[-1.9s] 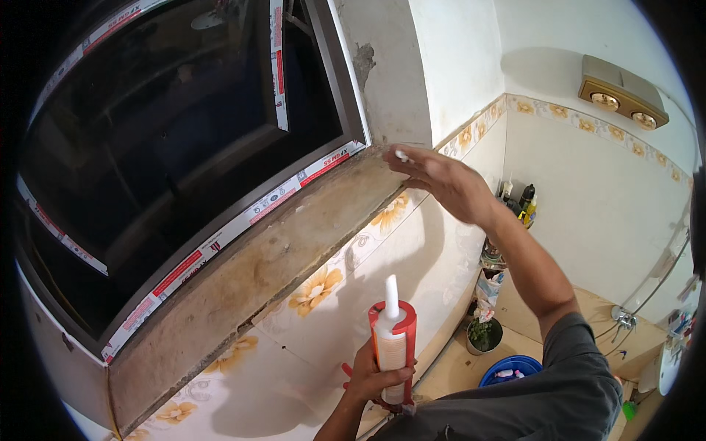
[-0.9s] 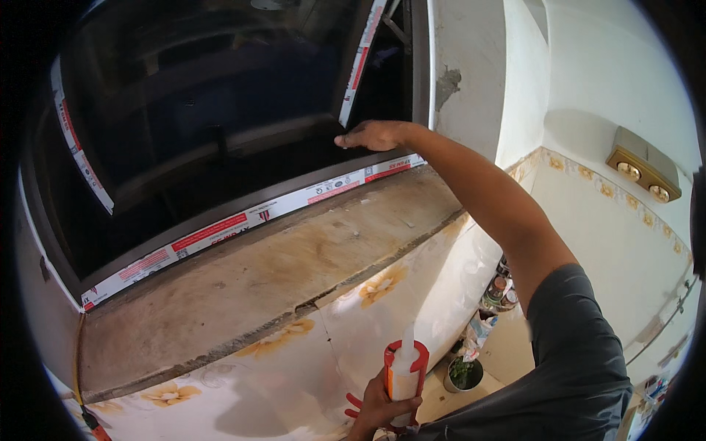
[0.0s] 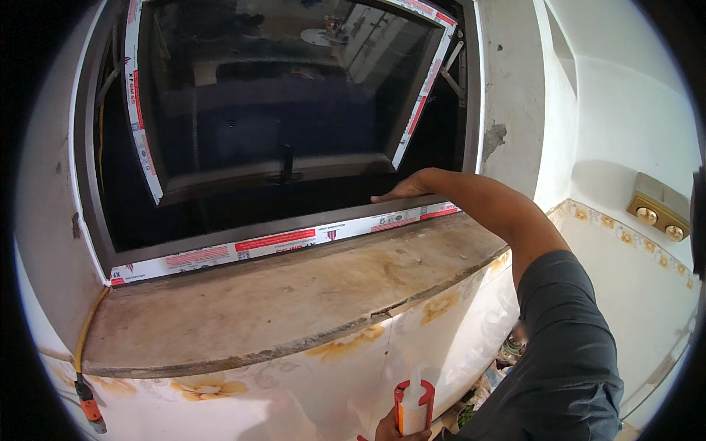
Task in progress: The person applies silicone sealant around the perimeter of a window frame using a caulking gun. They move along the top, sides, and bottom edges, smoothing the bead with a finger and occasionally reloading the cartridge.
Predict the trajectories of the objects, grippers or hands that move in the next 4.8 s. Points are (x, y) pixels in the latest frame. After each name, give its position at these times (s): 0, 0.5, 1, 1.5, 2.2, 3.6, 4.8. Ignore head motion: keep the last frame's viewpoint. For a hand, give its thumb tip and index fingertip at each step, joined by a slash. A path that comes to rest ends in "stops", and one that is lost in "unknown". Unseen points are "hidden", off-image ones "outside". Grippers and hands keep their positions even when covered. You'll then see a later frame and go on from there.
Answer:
red caulking gun with sealant cartridge: (415, 413) (411, 418) (396, 417) (383, 367) (399, 341) (398, 297) hidden
left hand: outside/(413, 393) (428, 437)/(414, 396) (422, 423)/(408, 399) (417, 378)/(388, 330) (435, 366)/(422, 343) (445, 302)/(414, 278) unknown
right hand: (369, 202)/(382, 209) (385, 205)/(405, 209) (385, 182)/(403, 185) (515, 134)/(427, 151) (335, 182)/(349, 194) (559, 435)/(510, 429) outside

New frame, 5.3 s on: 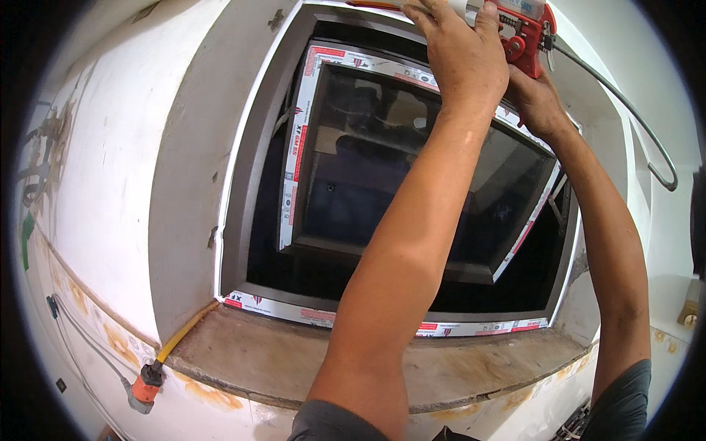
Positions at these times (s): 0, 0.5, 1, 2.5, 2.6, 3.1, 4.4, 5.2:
red caulking gun with sealant cartridge: (477, 13) (427, 2) (411, 8) (406, 2) (406, 3) (406, 1) (440, 12) (461, 21)
right hand: (497, 62)/(486, 52) (452, 49)/(443, 41) (438, 50)/(428, 47) (434, 39)/(424, 38) (434, 39)/(423, 38) (437, 40)/(425, 41) (469, 55)/(462, 63) (491, 66)/(484, 75)

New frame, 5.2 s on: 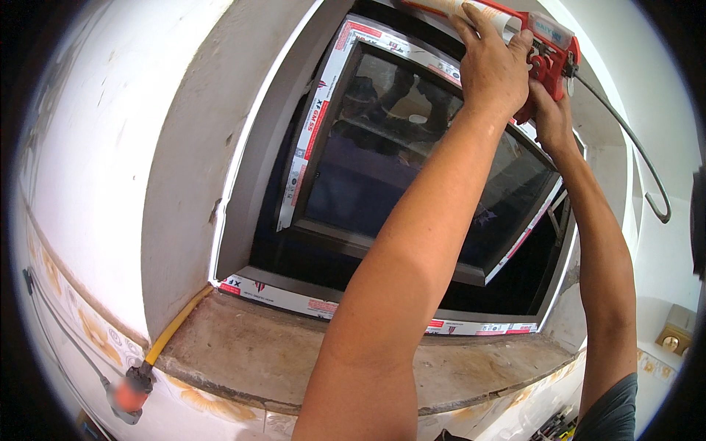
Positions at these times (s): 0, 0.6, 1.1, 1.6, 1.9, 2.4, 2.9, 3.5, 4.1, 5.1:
red caulking gun with sealant cartridge: (509, 26) (522, 42) (524, 39) (537, 54) (543, 64) (556, 73) (566, 87) (568, 95) (579, 111) (586, 123)
left hand: (523, 27)/(462, 4) (539, 57)/(477, 23) (541, 48)/(480, 18) (555, 64)/(495, 27) (562, 79)/(505, 39) (572, 95)/(517, 52) (579, 107)/(528, 64) (583, 108)/(536, 69) (596, 130)/(548, 87) (597, 143)/(560, 97)
right hand: (528, 75)/(518, 82) (538, 93)/(528, 88) (539, 93)/(523, 80) (550, 102)/(535, 90) (557, 109)/(545, 104) (567, 120)/(559, 125) (573, 130)/(562, 134) (572, 137)/(557, 126) (584, 150)/(573, 148) (588, 166)/(577, 155)

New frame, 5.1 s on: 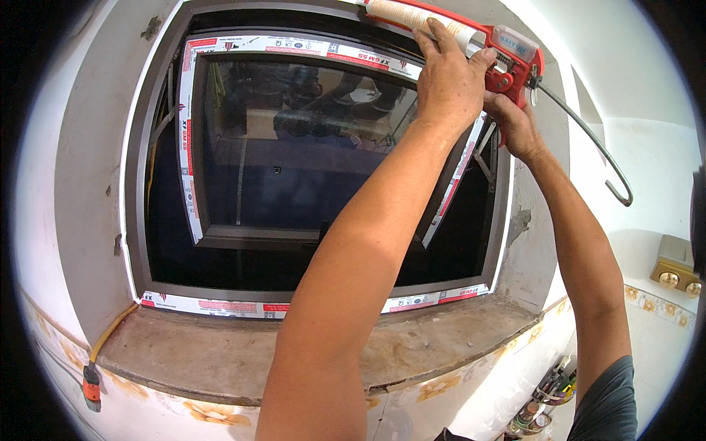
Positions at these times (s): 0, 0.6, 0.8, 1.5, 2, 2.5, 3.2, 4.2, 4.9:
red caulking gun with sealant cartridge: (471, 37) (483, 46) (490, 51) (505, 64) (517, 72) (517, 73) (531, 88) (541, 100) (546, 104)
left hand: (490, 55)/(425, 19) (501, 64)/(438, 26) (507, 70)/(445, 31) (522, 82)/(466, 41) (532, 90)/(479, 49) (538, 90)/(481, 54) (548, 104)/(496, 68) unknown
right hand: (489, 88)/(476, 81) (500, 94)/(484, 88) (505, 97)/(490, 92) (518, 106)/(508, 107) (526, 114)/(517, 115) (528, 117)/(513, 108) (540, 127)/(530, 129) (546, 138)/(540, 142) (548, 141)/(544, 146)

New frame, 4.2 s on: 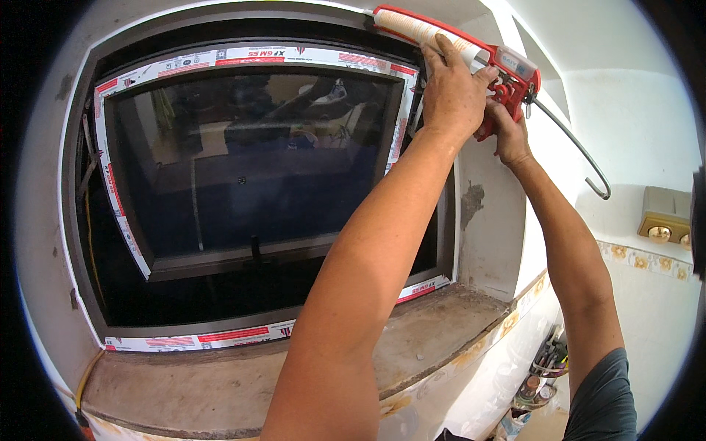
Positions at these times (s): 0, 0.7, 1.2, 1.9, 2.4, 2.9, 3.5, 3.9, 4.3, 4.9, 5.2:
red caulking gun with sealant cartridge: (475, 55) (480, 58) (486, 58) (489, 64) (491, 64) (494, 64) (489, 73) (491, 66) (493, 59) (537, 100) (586, 189)
right hand: (488, 98)/(483, 105) (492, 101)/(489, 109) (500, 104)/(485, 96) (499, 111)/(489, 105) (505, 110)/(495, 104) (504, 111)/(493, 108) (486, 112)/(477, 121) (490, 106)/(482, 115) (495, 109)/(493, 117) (563, 154)/(560, 143) (596, 272)/(575, 261)

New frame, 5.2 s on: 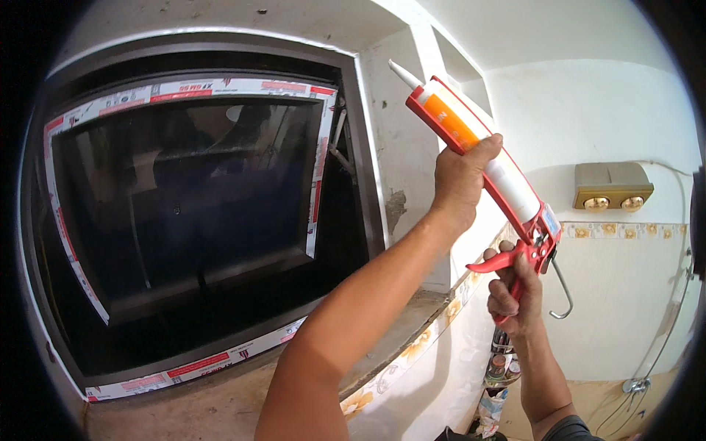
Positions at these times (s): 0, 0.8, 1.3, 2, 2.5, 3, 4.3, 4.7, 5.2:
red caulking gun with sealant cartridge: (503, 182) (502, 143) (436, 86) (421, 79) (414, 77) (399, 70) (406, 69) stops
left hand: (494, 134)/(490, 136) (468, 215)/(434, 202) outside/(271, 407) outside/(175, 440) outside/(174, 440) outside outside outside outside
right hand: (525, 252)/(502, 246) (512, 192)/(500, 182) (434, 118)/(426, 113) (419, 108)/(413, 107) (416, 105)/(410, 104) (395, 95)/(388, 95) (418, 89)/(409, 90) (420, 92)/(410, 93) (418, 99)/(409, 101)

